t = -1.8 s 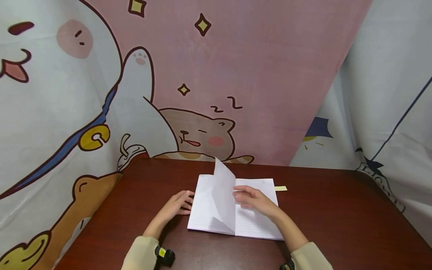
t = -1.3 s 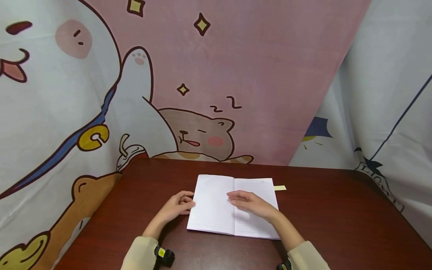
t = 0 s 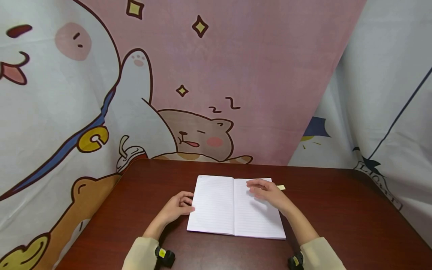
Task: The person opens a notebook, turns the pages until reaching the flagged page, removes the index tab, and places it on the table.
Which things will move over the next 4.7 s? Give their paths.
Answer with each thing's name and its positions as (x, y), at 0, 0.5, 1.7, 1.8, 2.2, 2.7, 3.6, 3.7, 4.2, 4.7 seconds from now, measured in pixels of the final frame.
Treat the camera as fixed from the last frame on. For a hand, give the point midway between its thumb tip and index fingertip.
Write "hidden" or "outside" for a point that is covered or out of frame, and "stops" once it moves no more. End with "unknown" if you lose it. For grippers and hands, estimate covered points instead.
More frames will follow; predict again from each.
right hand: (254, 187) (266, 180) (278, 182) (278, 182) (278, 185) (276, 188) (267, 177) (267, 175) (262, 175) (255, 178)

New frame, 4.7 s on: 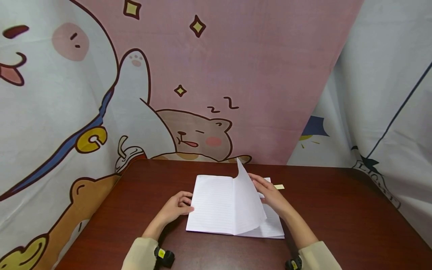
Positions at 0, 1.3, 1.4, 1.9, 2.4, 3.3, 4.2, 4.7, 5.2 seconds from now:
right hand: (254, 178) (243, 188) (242, 189) (236, 197) (233, 200) (234, 200) (256, 184) (265, 181) (271, 181)

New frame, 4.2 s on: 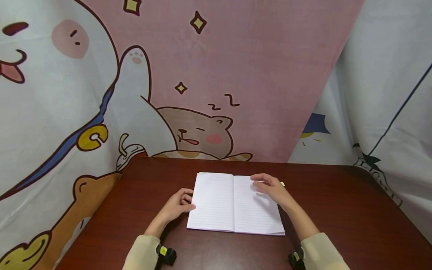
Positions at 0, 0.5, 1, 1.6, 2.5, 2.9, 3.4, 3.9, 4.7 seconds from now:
right hand: (257, 181) (266, 178) (272, 178) (276, 178) (277, 180) (277, 182) (276, 188) stops

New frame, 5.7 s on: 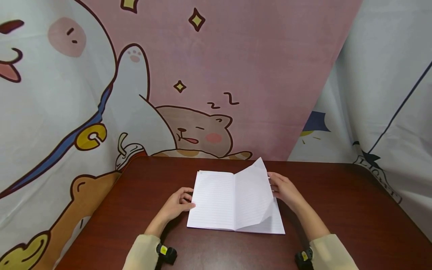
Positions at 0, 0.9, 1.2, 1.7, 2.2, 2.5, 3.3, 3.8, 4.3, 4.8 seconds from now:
right hand: (272, 174) (257, 179) (250, 181) (246, 184) (243, 186) (241, 189) (237, 193) (237, 194) (243, 190) (253, 185)

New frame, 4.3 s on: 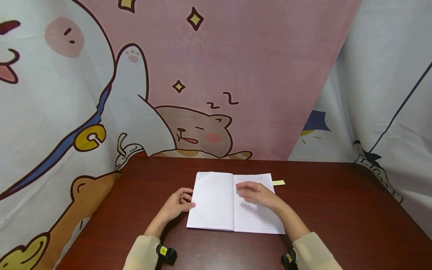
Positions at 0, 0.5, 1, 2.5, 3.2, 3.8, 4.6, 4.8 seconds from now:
right hand: (243, 190) (254, 185) (266, 180) (275, 182) (273, 180) (270, 174) (260, 179) (258, 178)

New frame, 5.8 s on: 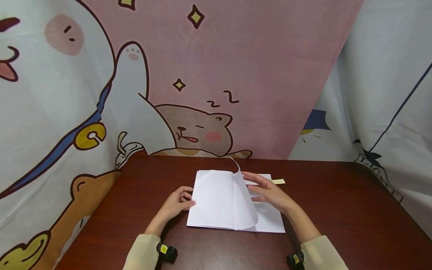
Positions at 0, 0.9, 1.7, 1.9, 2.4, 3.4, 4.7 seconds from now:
right hand: (250, 180) (244, 184) (239, 190) (238, 191) (236, 193) (235, 193) (264, 176)

